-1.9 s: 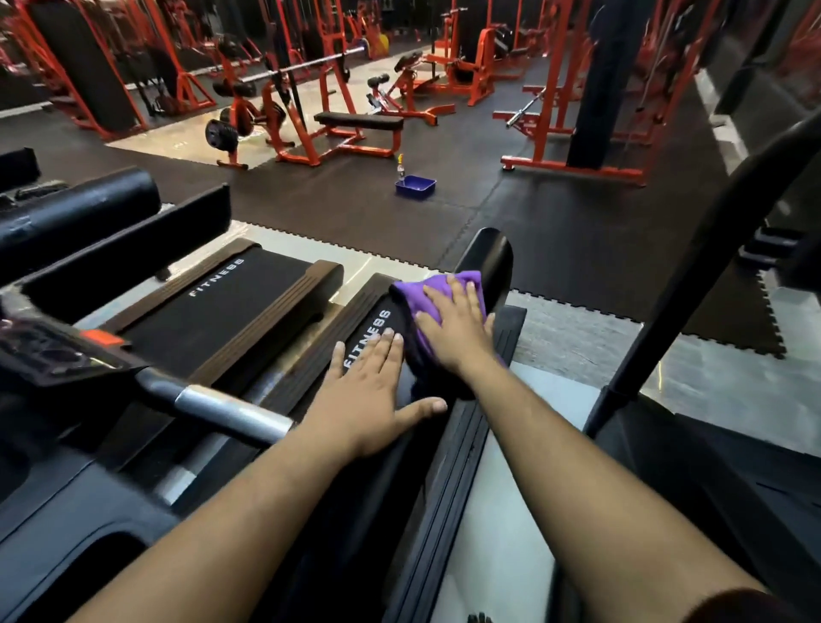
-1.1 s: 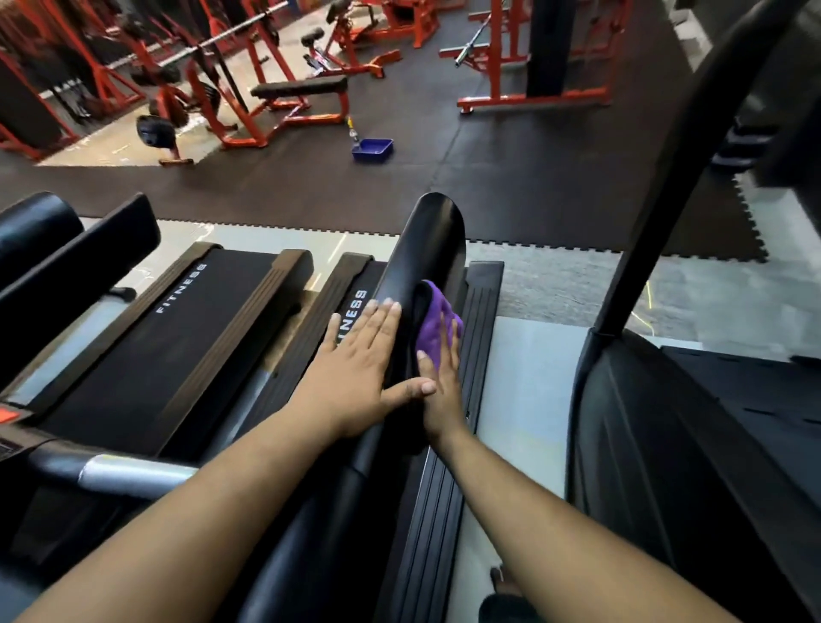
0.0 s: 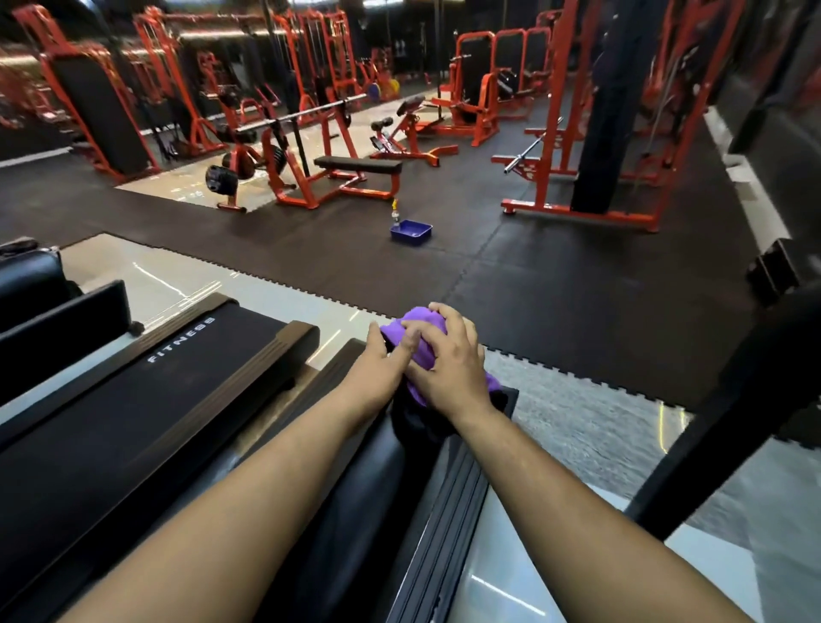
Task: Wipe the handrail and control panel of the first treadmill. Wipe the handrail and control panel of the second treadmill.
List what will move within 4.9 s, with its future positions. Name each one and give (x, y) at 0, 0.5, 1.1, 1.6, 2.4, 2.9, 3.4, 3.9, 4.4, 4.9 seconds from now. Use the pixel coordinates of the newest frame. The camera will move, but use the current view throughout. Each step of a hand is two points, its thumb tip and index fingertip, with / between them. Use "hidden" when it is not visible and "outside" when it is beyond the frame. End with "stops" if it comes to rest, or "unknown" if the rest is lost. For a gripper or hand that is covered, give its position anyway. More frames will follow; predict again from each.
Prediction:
purple cleaning cloth with black trim: (423, 351) (473, 289) (527, 221) (470, 202) (366, 229) (310, 259) (276, 286) (366, 349) (358, 426) (353, 486)
left hand: (423, 328)/(400, 333) (467, 266)/(463, 251) (518, 203)/(514, 202) (452, 181)/(447, 184) (345, 214)/(337, 222) (299, 254)/(287, 262) (284, 284)/(282, 285) (369, 333)/(372, 341) (370, 398)/(371, 433) (353, 424)/(350, 482)
right hand: (399, 354)/(405, 326) (491, 260)/(511, 241) (539, 207)/(548, 200) (477, 182)/(480, 183) (356, 210)/(355, 210) (291, 241)/(283, 239) (242, 278)/(206, 287) (355, 353)/(311, 385) (365, 433)/(307, 478) (328, 482)/(343, 549)

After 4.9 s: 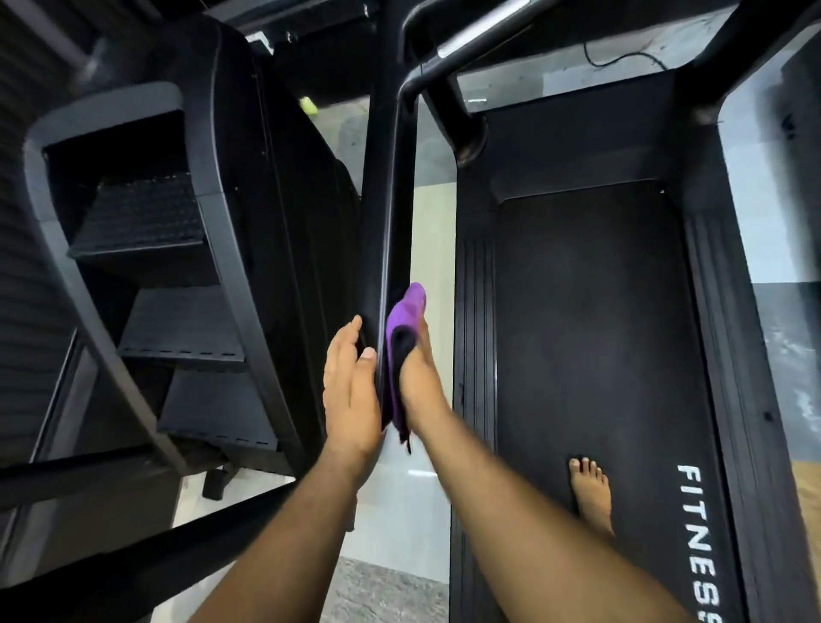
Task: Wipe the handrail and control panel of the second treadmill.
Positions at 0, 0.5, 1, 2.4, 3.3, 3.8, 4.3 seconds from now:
purple cleaning cloth with black trim: (404, 344) (396, 306) (408, 295) (387, 230) (409, 159) (409, 154) (444, 128)
left hand: (365, 350)/(360, 316) (364, 296)/(354, 270) (386, 278)/(362, 257) (382, 273)/(356, 258) (417, 120)/(373, 118) (423, 126)/(372, 119) (408, 109)/(416, 128)
right hand: (399, 321)/(399, 310) (382, 326)/(403, 277) (399, 284)/(418, 264) (385, 216)/(408, 187) (399, 150)/(409, 149) (402, 134)/(411, 122) (436, 91)/(452, 79)

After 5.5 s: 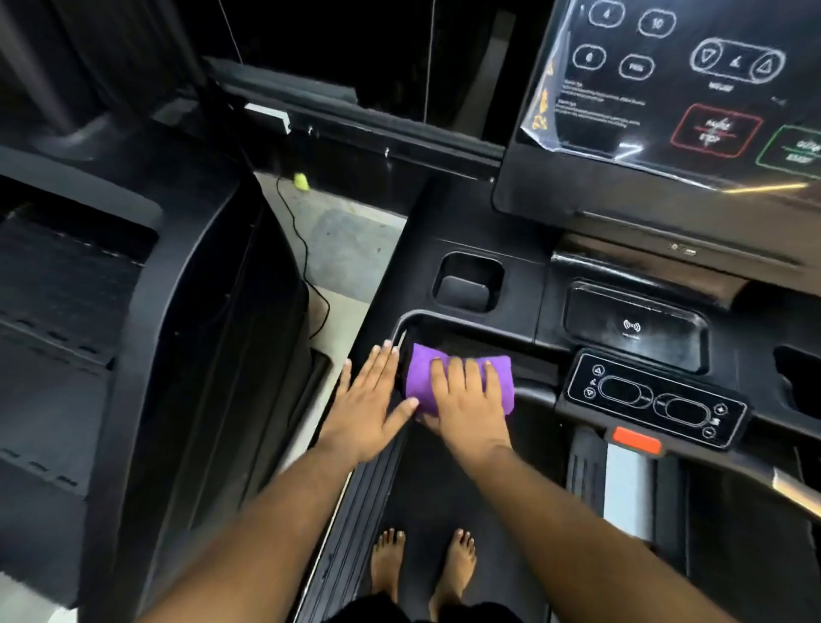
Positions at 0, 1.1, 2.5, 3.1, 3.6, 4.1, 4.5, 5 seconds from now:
purple cleaning cloth with black trim: (458, 382) (450, 381) (446, 384) (462, 391) (495, 409) (652, 519) (800, 536) (760, 489)
left hand: (414, 397)/(392, 348) (401, 390)/(384, 347) (417, 395)/(383, 343) (408, 397)/(377, 344) (469, 408)/(457, 383) (667, 467)/(677, 464) (787, 483)/(779, 456) (752, 442)/(744, 395)
right hand: (427, 423)/(449, 372) (426, 419)/(437, 369) (415, 397)/(429, 361) (433, 399)/(449, 348) (493, 452)/(478, 391) (686, 527)/(728, 460) outside (696, 487)/(733, 440)

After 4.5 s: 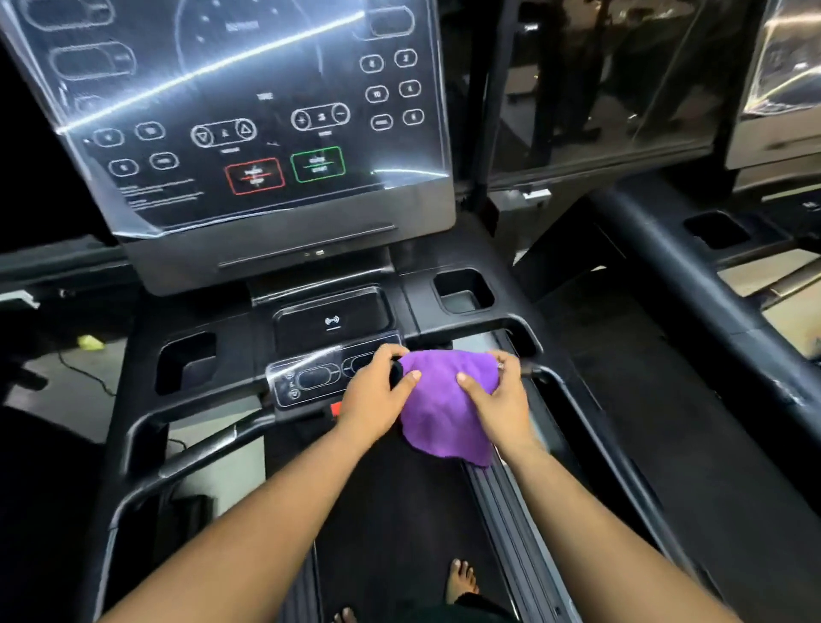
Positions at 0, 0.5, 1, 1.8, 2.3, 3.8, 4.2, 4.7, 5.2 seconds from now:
purple cleaning cloth with black trim: (446, 402) (449, 381) (451, 381) (473, 375) (497, 368) (484, 368) (480, 370) (475, 326) (451, 297)
left hand: (416, 374)/(408, 359) (408, 357)/(397, 327) (429, 379)/(412, 328) (450, 392)/(421, 338) (451, 397)/(424, 339) (460, 397)/(422, 335) (466, 358)/(446, 361) (443, 304)/(426, 290) (420, 315)/(388, 291)
right hand: (461, 377)/(485, 360) (407, 410)/(425, 358) (423, 396)/(438, 366) (453, 388)/(462, 365) (467, 399)/(484, 364) (460, 400)/(458, 356) (495, 362)/(490, 338) (483, 306)/(504, 284) (428, 308)/(415, 285)

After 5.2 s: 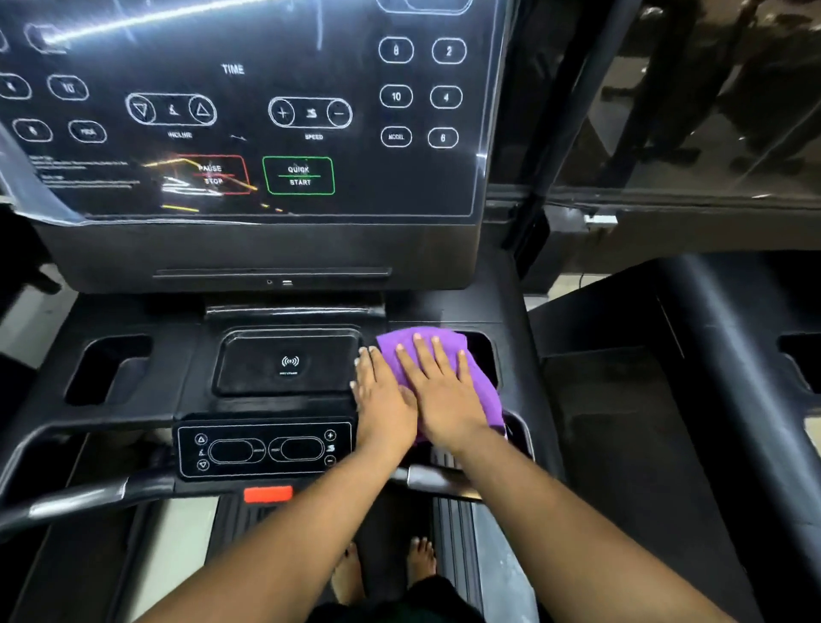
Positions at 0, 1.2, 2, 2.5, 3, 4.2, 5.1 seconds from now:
purple cleaning cloth with black trim: (440, 376) (465, 400) (495, 377) (484, 394) (481, 399) (472, 393) (472, 388)
left hand: (396, 388)/(365, 346) (456, 389)/(403, 346) (444, 429)/(409, 347) (434, 426)/(409, 348) (426, 436)/(408, 349) stops
right hand: (405, 386)/(401, 345) (441, 400)/(448, 383) (471, 382)/(491, 342) (453, 396)/(469, 366) (452, 419)/(482, 399) (449, 385)/(468, 401) (414, 400)/(446, 390)

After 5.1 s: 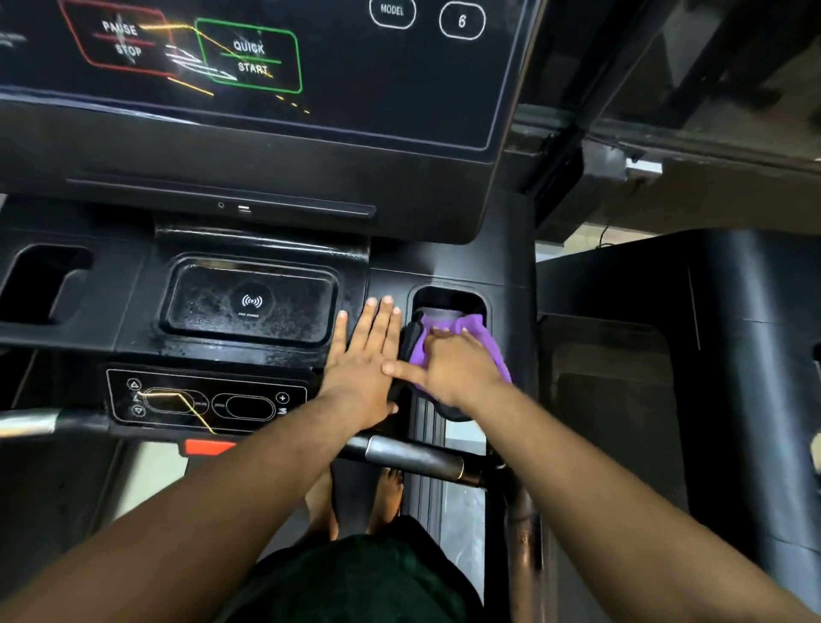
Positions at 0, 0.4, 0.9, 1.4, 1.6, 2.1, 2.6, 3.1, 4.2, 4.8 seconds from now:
purple cleaning cloth with black trim: (454, 357) (450, 354) (455, 359) (465, 340) (454, 364) (475, 321) (472, 357) (384, 615) outside outside
left hand: (394, 400)/(387, 307) (398, 400)/(387, 305) (395, 395)/(388, 305) (393, 397)/(389, 304) (393, 398)/(388, 302) (394, 398)/(388, 304) (420, 405)/(415, 326) (399, 568)/(423, 547) outside outside
right hand: (385, 366)/(427, 353) (385, 362)/(411, 347) (388, 349)/(422, 363) (441, 362)/(455, 322) (421, 355)/(437, 365) (440, 334)/(462, 276) (471, 395)/(467, 375) outside/(423, 581) outside outside

